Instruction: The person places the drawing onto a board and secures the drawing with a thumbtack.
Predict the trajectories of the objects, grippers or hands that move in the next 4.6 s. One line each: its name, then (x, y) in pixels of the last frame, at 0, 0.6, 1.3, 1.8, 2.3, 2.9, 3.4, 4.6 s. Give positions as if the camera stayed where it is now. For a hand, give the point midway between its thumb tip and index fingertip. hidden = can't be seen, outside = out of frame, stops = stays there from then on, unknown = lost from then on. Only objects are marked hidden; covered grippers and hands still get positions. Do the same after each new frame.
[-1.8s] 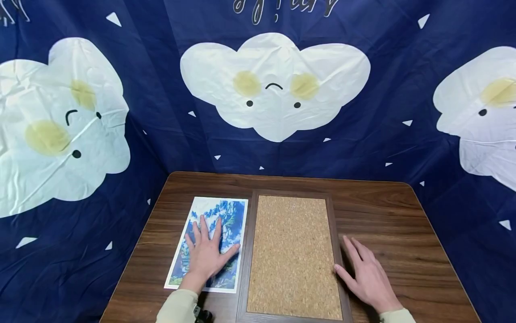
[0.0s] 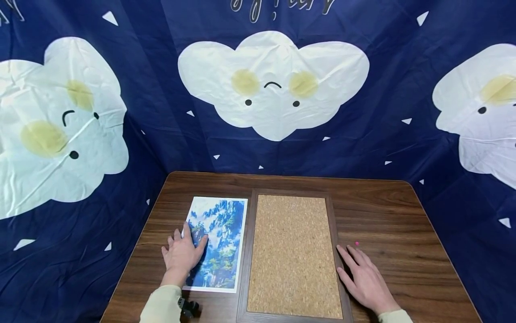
left hand: (187, 231) (183, 233) (180, 233) (178, 237) (174, 241) (174, 239) (173, 234) (170, 235)

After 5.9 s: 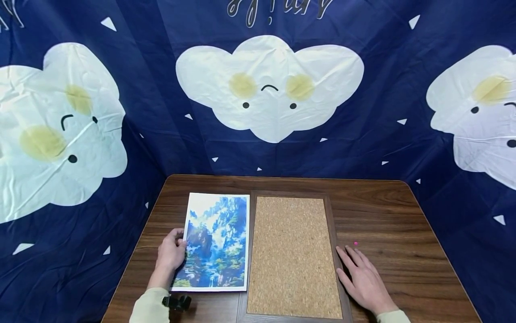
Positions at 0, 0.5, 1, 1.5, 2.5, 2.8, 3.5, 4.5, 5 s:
blue landscape drawing: (215, 240) (220, 243) (225, 243) (230, 244) (240, 245) (243, 244) (250, 246) (260, 247) (263, 248)
left hand: (176, 237) (182, 239) (187, 240) (192, 240) (201, 241) (205, 241) (212, 242) (222, 243) (226, 242)

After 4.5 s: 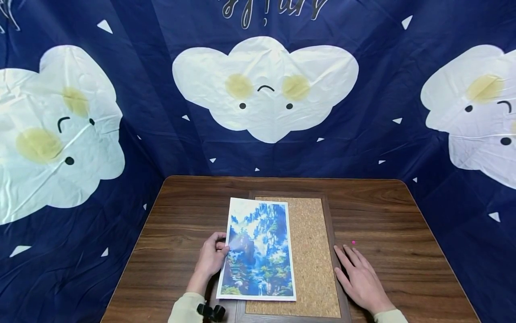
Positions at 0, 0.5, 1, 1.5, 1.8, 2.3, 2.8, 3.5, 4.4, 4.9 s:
blue landscape drawing: (258, 248) (261, 249) (264, 249) (268, 248) (270, 248) (275, 248) (278, 249) (284, 250) (287, 251) (288, 251)
left hand: (220, 243) (224, 243) (227, 243) (230, 243) (232, 243) (236, 242) (240, 242) (245, 243) (249, 243) (250, 244)

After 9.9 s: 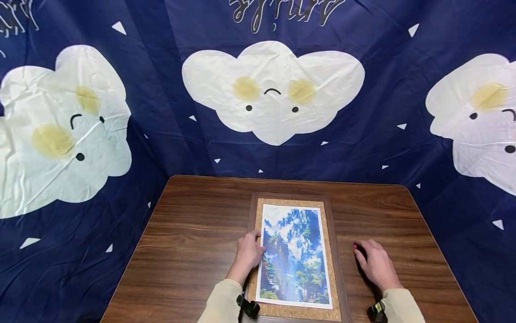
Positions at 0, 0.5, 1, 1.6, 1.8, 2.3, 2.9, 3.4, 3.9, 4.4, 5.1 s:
pink thumbtack: (355, 246) (355, 246) (355, 246) (354, 247) (355, 247) (355, 247) (352, 245) (348, 242) (343, 238) (338, 235) (328, 232)
right hand: (350, 248) (349, 247) (348, 248) (348, 249) (349, 249) (349, 249) (347, 247) (343, 243) (338, 239) (332, 236) (323, 233)

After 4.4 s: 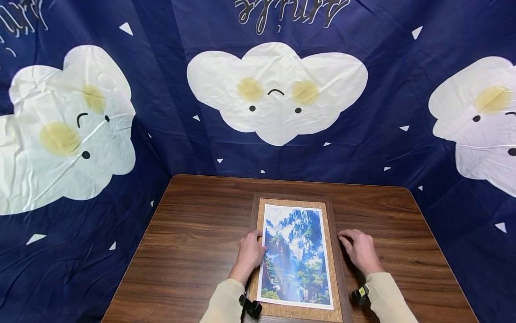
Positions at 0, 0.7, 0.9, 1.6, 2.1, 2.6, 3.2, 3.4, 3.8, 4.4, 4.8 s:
pink thumbtack: (339, 236) (329, 233) (327, 232) (321, 229) (316, 227) (312, 225) (308, 225) (307, 223) (305, 221) (301, 219) (299, 218)
right hand: (334, 237) (324, 233) (322, 233) (315, 230) (311, 228) (305, 227) (302, 226) (301, 225) (298, 223) (294, 220) (292, 219)

